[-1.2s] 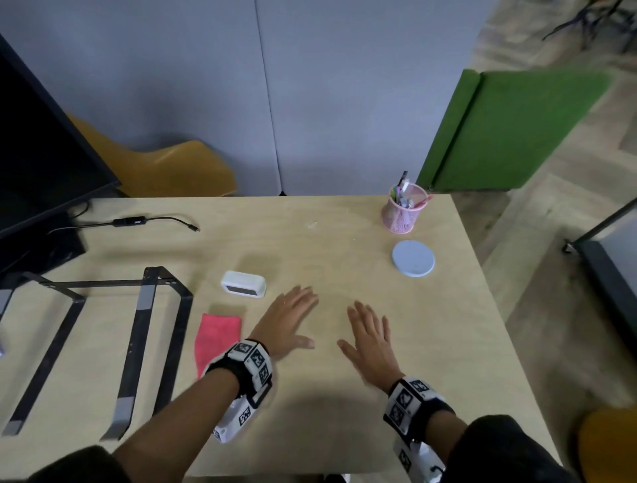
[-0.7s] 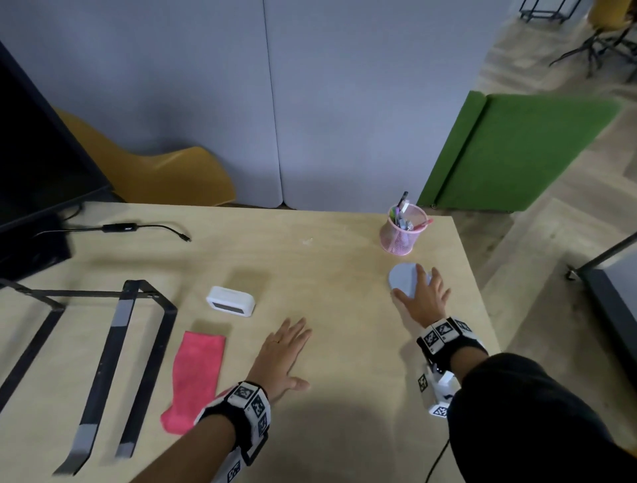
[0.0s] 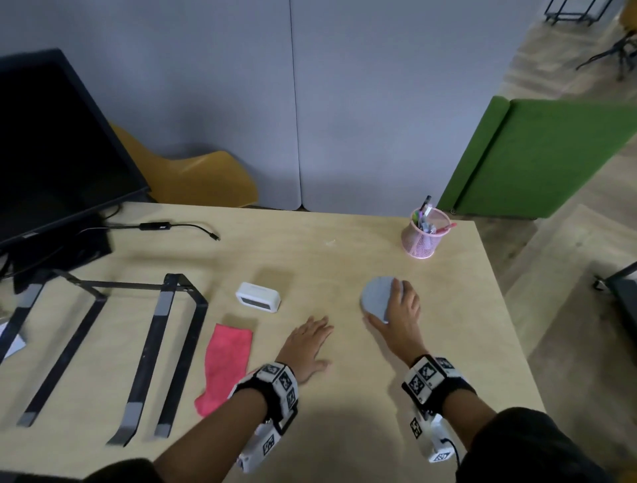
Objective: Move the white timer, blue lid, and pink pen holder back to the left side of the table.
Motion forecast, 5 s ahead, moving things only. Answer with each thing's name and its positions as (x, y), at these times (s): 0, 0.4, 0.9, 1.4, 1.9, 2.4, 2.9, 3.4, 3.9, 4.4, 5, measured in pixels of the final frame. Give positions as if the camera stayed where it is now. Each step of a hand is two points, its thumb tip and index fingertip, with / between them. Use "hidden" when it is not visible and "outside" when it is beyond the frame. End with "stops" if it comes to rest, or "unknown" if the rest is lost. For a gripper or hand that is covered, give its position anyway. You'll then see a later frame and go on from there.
round blue lid: (383, 299) (316, 324) (280, 398) (280, 416) stops
pink pen holder with pens: (425, 234) (425, 234) (425, 234) (425, 234) (425, 234) (424, 232) (422, 227) (338, 221) (261, 225) (232, 251) (229, 254)
left hand: (331, 360)/(331, 323) (310, 313)/(306, 309) (274, 385)/(273, 380) (287, 396)/(292, 357) (312, 334)/(311, 290) (319, 317)/(321, 272) (319, 318)/(322, 273) (346, 254)/(328, 211) (282, 236)/(253, 209) (247, 253)/(219, 239) (252, 300)/(222, 267)
right hand: (365, 319)/(394, 287) (302, 355)/(320, 305) (322, 411)/(348, 353) (328, 406)/(349, 353) (396, 299)/(430, 273) (414, 236)/(445, 225) (404, 228)/(437, 219) (320, 232)/(350, 208) (297, 315)/(332, 272) (299, 376)/(339, 311) (297, 383)/(334, 314)

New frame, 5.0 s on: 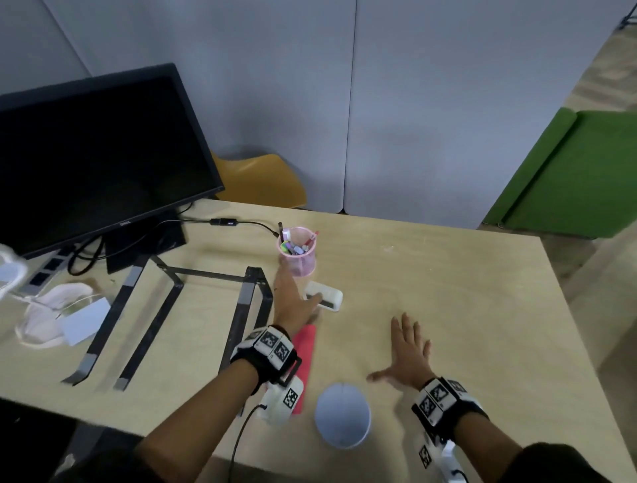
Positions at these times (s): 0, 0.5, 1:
left hand: (322, 296)/(294, 263) (284, 386)/(274, 360) (290, 371)/(286, 355)
right hand: (363, 380)/(397, 318) (303, 354)/(319, 337) (305, 345)/(309, 341)

